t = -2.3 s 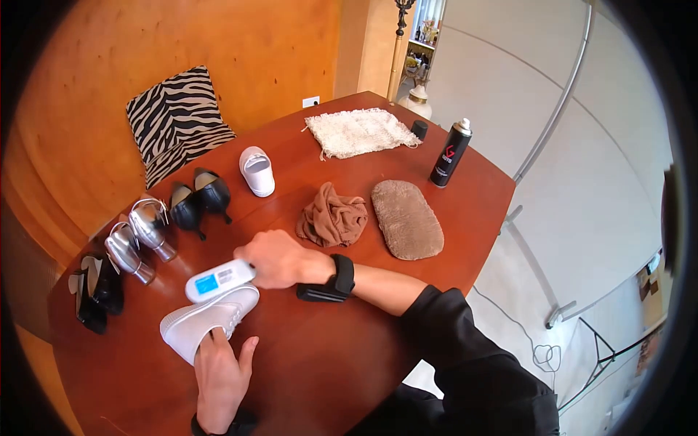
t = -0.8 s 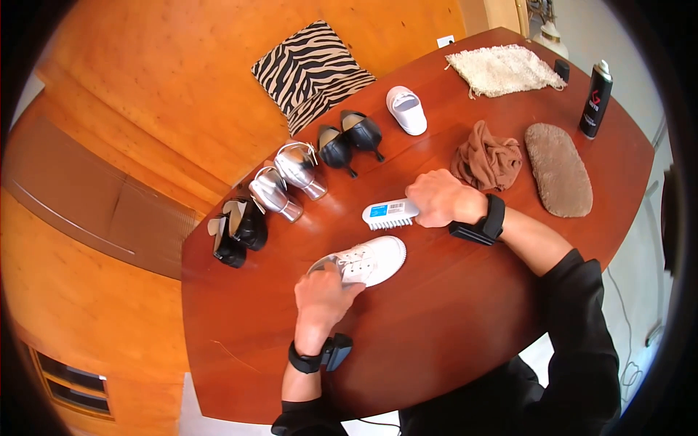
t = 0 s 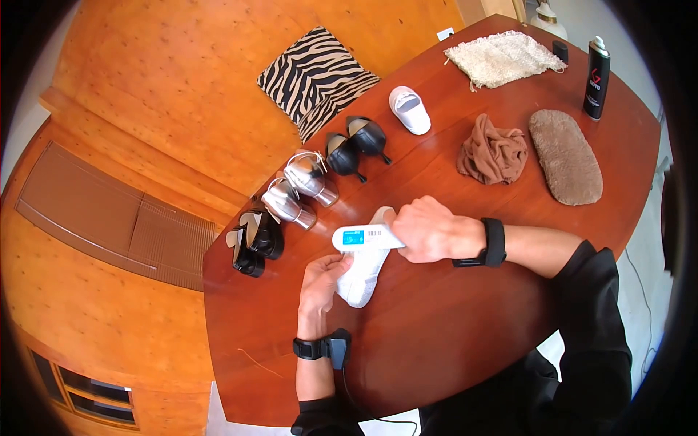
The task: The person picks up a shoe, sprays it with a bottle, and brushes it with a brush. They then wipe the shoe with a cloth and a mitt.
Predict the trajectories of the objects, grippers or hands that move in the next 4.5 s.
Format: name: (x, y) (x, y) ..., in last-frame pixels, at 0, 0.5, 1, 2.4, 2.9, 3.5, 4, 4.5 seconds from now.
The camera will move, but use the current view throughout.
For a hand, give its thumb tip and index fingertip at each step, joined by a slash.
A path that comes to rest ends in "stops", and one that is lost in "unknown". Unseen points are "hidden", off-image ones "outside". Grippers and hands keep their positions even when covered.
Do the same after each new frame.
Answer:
white lace-up sneaker: (364, 262) (363, 249) (358, 246) (333, 251) (335, 255) (348, 255) (343, 253) (374, 253)
white and blue shoe brush: (380, 237) (378, 243) (378, 226) (382, 221) (371, 242) (391, 226) (397, 229) (387, 216)
left hand: (351, 259)/(349, 258) (324, 243)/(348, 241) (284, 244)/(349, 236) (269, 262)/(321, 236) (310, 261)/(330, 240) (290, 256)/(312, 234) (316, 249)/(323, 238) (369, 263)/(372, 263)
right hand: (407, 242)/(404, 225) (409, 251)/(405, 233) (406, 227)/(405, 213) (405, 218)/(402, 207) (396, 243)/(398, 226) (412, 226)/(409, 213) (419, 218)/(419, 214) (412, 218)/(411, 208)

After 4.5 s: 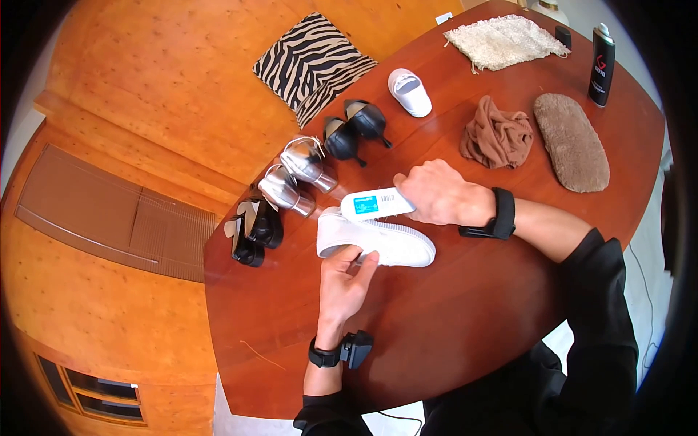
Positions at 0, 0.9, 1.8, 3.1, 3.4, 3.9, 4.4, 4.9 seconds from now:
white lace-up sneaker: (375, 241) (379, 243) (378, 240) (377, 241) (376, 243) (373, 258) (384, 259) (400, 244)
white and blue shoe brush: (388, 202) (420, 182) (502, 82) (498, 98) stops
crumpled brown cloth: (496, 135) (496, 135) (496, 135) (453, 226) (434, 232) (409, 194) (414, 190) (444, 180)
left hand: (370, 251)/(373, 251) (366, 246)/(359, 258) (366, 240)/(357, 250) (366, 242)/(358, 249) (368, 246)/(368, 236) (370, 248)/(373, 228) (397, 287)/(388, 273) (419, 291)/(397, 272)
right hand: (414, 204)/(413, 193) (449, 183)/(445, 173) (502, 90)/(508, 95) (428, 195)/(428, 188) (390, 188)/(381, 177) (399, 243)/(370, 221) (399, 241)/(386, 218) (406, 201)/(414, 189)

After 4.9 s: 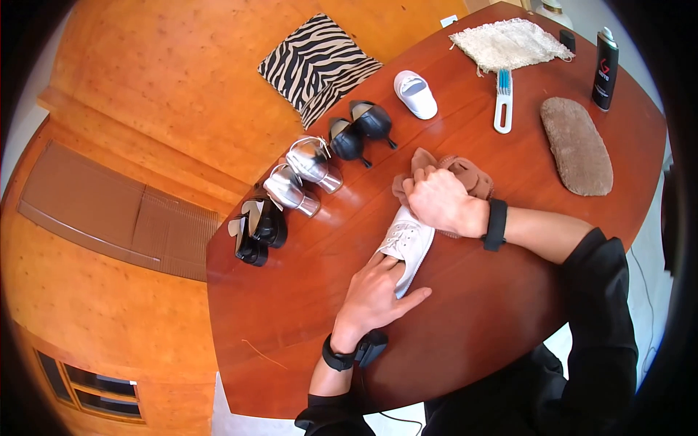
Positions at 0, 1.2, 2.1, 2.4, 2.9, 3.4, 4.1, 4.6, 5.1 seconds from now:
crumpled brown cloth: (450, 182) (448, 211) (455, 198) (448, 213) (459, 186) (444, 221) (453, 203) (451, 196) (448, 230)
left hand: (424, 292)/(402, 273) (439, 300)/(411, 273) (443, 306)/(414, 278) (436, 307)/(411, 280) (430, 307)/(391, 289) (427, 309)/(408, 275) (428, 305)/(394, 285) (411, 291)/(401, 265) (386, 278)/(401, 277)
right hand: (412, 202)/(420, 190) (408, 256)/(403, 241) (413, 234)/(407, 218) (405, 254)/(401, 237) (416, 209)/(415, 192) (402, 254)/(401, 239) (418, 239)/(411, 223) (406, 221)/(403, 202) (409, 272)/(403, 257)

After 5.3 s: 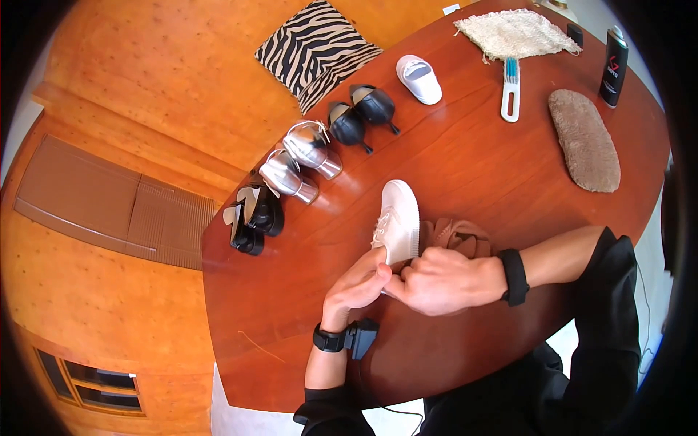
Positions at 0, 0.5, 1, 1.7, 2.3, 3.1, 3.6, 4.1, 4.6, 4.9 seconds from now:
white lace-up sneaker: (398, 232) (400, 237) (398, 232) (404, 235) (400, 240) (395, 235) (394, 243) (398, 279) (397, 263) (396, 251)
crumpled brown cloth: (454, 240) (456, 181) (452, 233) (463, 181) (452, 254) (459, 237) (447, 227) (432, 171) (424, 193) (417, 211)
left hand: (382, 270)/(396, 263) (388, 269)/(391, 272) (385, 260)/(405, 261) (427, 273)/(395, 271) (406, 269)/(403, 268) (391, 258)/(398, 272) (410, 261)/(405, 273) (398, 272)/(398, 256) (409, 289)/(411, 275) (409, 286)/(401, 266)
right hand: (410, 292)/(384, 266) (411, 208)/(415, 195) (409, 282)/(403, 266) (420, 205)/(424, 194) (411, 229)/(413, 214) (421, 282)/(416, 268) (417, 190)/(417, 178) (404, 198)/(392, 190) (382, 178)/(373, 165) (375, 174)/(377, 158)

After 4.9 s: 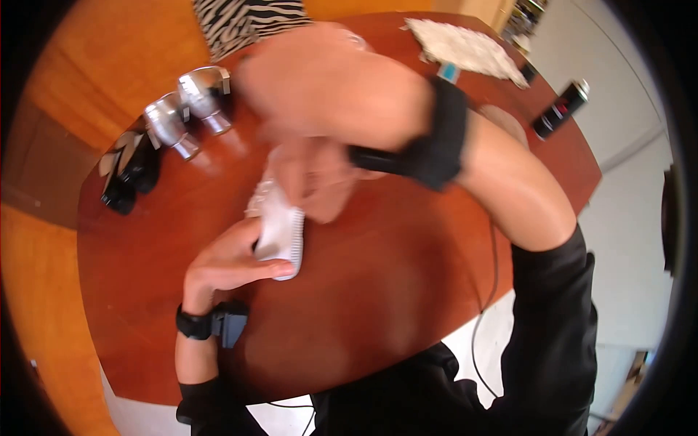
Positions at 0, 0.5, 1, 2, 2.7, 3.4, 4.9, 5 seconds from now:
white lace-up sneaker: (279, 223) (269, 219) (272, 200) (242, 249) (265, 220) (260, 215) (253, 202) (252, 205)
crumpled brown cloth: (316, 177) (350, 171) (336, 193) hidden (327, 183) (309, 238) (286, 204) (284, 206)
left hand: (293, 267)/(283, 243) (241, 210)/(282, 244) (224, 203)/(287, 224) (193, 192)/(262, 194) (209, 187)/(287, 208) (216, 185)/(278, 190) (216, 177)/(274, 193) (215, 178)/(272, 203)
right hand: (276, 122)/(284, 104) (285, 182)/(292, 168) (281, 266)/(274, 254) (287, 193)/(291, 171) (273, 177)/(282, 147) (260, 196)/(269, 184) (272, 195)/(246, 171) (271, 192)/(261, 173)

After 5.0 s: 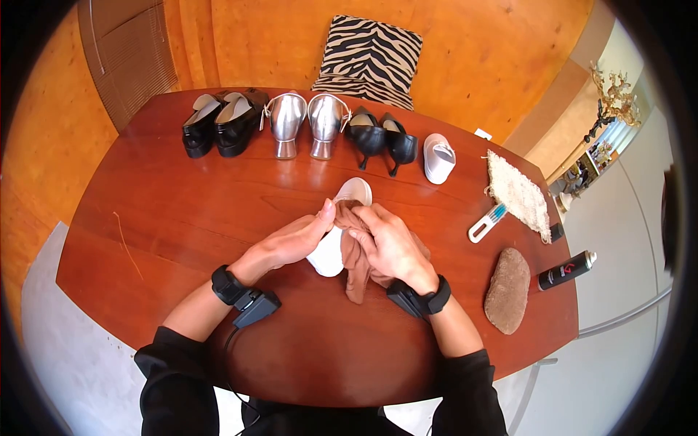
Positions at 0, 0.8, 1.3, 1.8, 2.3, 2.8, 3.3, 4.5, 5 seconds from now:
white lace-up sneaker: (335, 234) (342, 236) (347, 222) (344, 242) (346, 237) (338, 241) (344, 232) (337, 243) (338, 244)
crumpled brown cloth: (356, 250) (368, 243) (355, 289) (365, 274) (371, 261) (360, 281) (375, 280) (364, 279) (368, 274)
left hand: (330, 200)/(342, 241) (335, 204)/(328, 253) (338, 216)/(344, 254) (333, 220)/(330, 265) (352, 243)/(340, 267) (336, 223)/(349, 252) (328, 209)/(336, 252) (330, 216)/(339, 257) (332, 215)/(329, 254)
right hand: (353, 234)/(353, 216) (364, 217)/(372, 197) (341, 262)/(350, 249) (358, 239)/(356, 225) (367, 221)/(375, 218) (351, 245)/(356, 236) (322, 302)/(318, 290) (342, 249)/(351, 238) (354, 238)/(359, 227)

